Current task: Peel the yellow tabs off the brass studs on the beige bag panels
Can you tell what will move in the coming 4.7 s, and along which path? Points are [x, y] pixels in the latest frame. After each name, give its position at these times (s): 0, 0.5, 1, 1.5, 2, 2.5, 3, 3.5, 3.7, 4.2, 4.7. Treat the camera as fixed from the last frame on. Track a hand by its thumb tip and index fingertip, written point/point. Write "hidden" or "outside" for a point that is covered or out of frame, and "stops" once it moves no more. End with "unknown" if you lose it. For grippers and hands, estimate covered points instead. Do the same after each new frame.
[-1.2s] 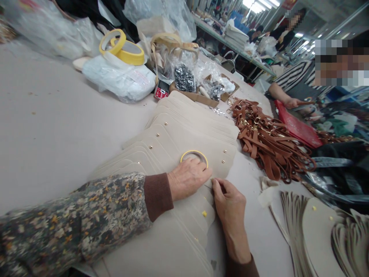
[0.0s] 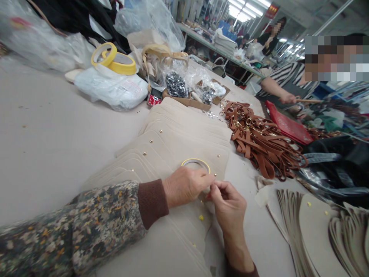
thin yellow tape roll: [196, 167] [192, 163] [191, 163] [192, 159] [195, 162] [195, 163] [190, 157] [188, 159] [189, 159] [196, 161] [196, 163]
left hand: [207, 184]/[205, 186] [201, 179]/[200, 181] [199, 179]/[199, 181] [200, 173]/[202, 176] [207, 180]/[213, 168] [206, 179]/[202, 182] [199, 172]/[199, 174] [198, 174]/[197, 176] [198, 174]/[198, 175] [202, 177]/[203, 179] [206, 181]/[213, 169]
right hand: [214, 184]/[212, 185] [216, 176]/[215, 177] [218, 178]/[218, 179] [210, 185]/[209, 189] [212, 181]/[209, 177] [212, 179]/[211, 182] [214, 181]/[213, 184] [209, 181]/[211, 181] [212, 185]/[214, 187] [209, 183]/[208, 193] [213, 182]/[209, 177]

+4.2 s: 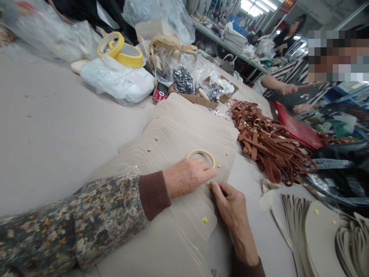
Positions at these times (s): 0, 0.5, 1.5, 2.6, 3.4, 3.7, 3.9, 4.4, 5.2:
thin yellow tape roll: [201, 160] [201, 162] [196, 161] [200, 160] [201, 163] [208, 163] [204, 156] [201, 156] [204, 154]
left hand: [206, 177]/[207, 179] [211, 181]/[219, 170] [204, 178]/[203, 180] [207, 176]/[210, 176] [210, 178]/[209, 181] [218, 177]/[216, 180] [213, 171]/[210, 174] [209, 174]/[207, 175] [212, 172]/[213, 172]
right hand: [213, 184]/[212, 194] [218, 183]/[215, 177] [220, 174]/[218, 176] [214, 185]/[211, 186] [218, 181]/[215, 181] [227, 176]/[225, 179] [225, 176]/[222, 179] [221, 177]/[225, 175] [217, 185]/[214, 189]

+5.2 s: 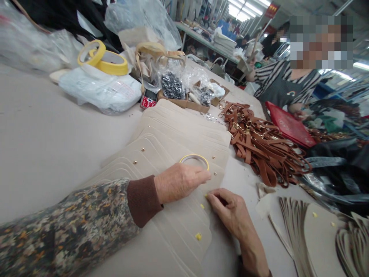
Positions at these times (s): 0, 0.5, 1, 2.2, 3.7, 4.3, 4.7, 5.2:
thin yellow tape roll: [194, 163] [197, 166] [199, 166] [191, 163] [193, 158] [192, 163] [193, 161] [184, 162]
left hand: [203, 182]/[205, 182] [208, 187]/[211, 179] [209, 183]/[206, 187] [198, 179]/[199, 182] [201, 178]/[211, 171] [201, 178]/[200, 179] [203, 175]/[201, 178] [193, 179]/[193, 182]
right hand: [211, 194]/[208, 198] [212, 187]/[208, 185] [215, 180]/[213, 183] [216, 174]/[214, 175] [218, 180]/[215, 174] [211, 182]/[206, 182] [214, 172]/[213, 174] [211, 179]/[209, 182]

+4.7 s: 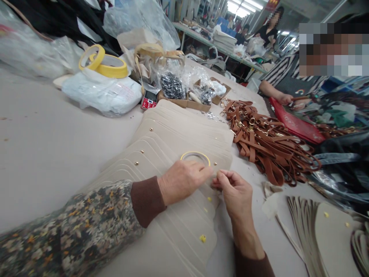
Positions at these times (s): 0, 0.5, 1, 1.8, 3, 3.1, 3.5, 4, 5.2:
thin yellow tape roll: [195, 161] [187, 162] [187, 162] [187, 162] [195, 164] [196, 164] [194, 164] [193, 166] [196, 165]
left hand: [206, 175]/[204, 178] [196, 179]/[196, 182] [197, 179]/[197, 182] [196, 179]/[196, 181] [206, 181]/[205, 183] [207, 181]/[206, 184] [202, 182]/[202, 184] [200, 182]/[201, 184] [207, 184]/[215, 172]
right hand: [217, 171]/[216, 173] [214, 178]/[213, 181] [208, 187]/[207, 190] [211, 186]/[209, 187] [215, 185]/[211, 184] [215, 182]/[213, 183] [219, 176]/[218, 178] [215, 175]/[219, 172] [215, 184]/[210, 181]

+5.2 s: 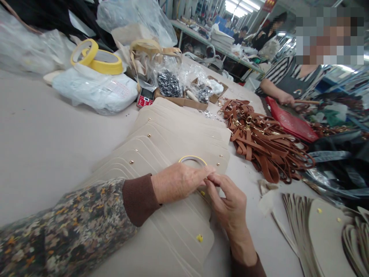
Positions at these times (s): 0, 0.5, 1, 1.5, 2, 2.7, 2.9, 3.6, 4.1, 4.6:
left hand: [204, 183]/[211, 171] [205, 179]/[202, 184] [204, 182]/[202, 187] [201, 182]/[200, 184] [200, 183]/[199, 184] [202, 182]/[205, 184] [207, 183]/[213, 179] [205, 182]/[203, 185] [201, 179]/[200, 182] [200, 180]/[199, 184]
right hand: [211, 183]/[206, 180] [213, 181]/[210, 183] [220, 177]/[219, 180] [213, 186]/[212, 189] [211, 186]/[215, 183] [211, 190]/[210, 197] [213, 191]/[212, 197] [214, 186]/[212, 186] [218, 176]/[217, 179] [215, 175]/[219, 172]

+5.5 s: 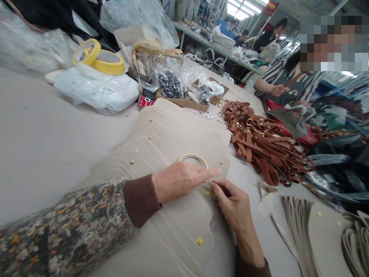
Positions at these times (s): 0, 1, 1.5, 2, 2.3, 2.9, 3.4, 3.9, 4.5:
left hand: [202, 180]/[214, 173] [204, 179]/[211, 170] [209, 184]/[206, 183] [205, 177]/[204, 178] [202, 177]/[201, 178] [200, 178]/[200, 179] [199, 176]/[200, 178] [200, 176]/[200, 178] [206, 180]/[215, 176]
right hand: [215, 187]/[212, 187] [218, 186]/[218, 176] [215, 188]/[211, 187] [220, 183]/[219, 186] [217, 184]/[215, 190] [215, 184]/[213, 186] [218, 182]/[215, 180] [216, 186]/[214, 188] [214, 188]/[211, 196]

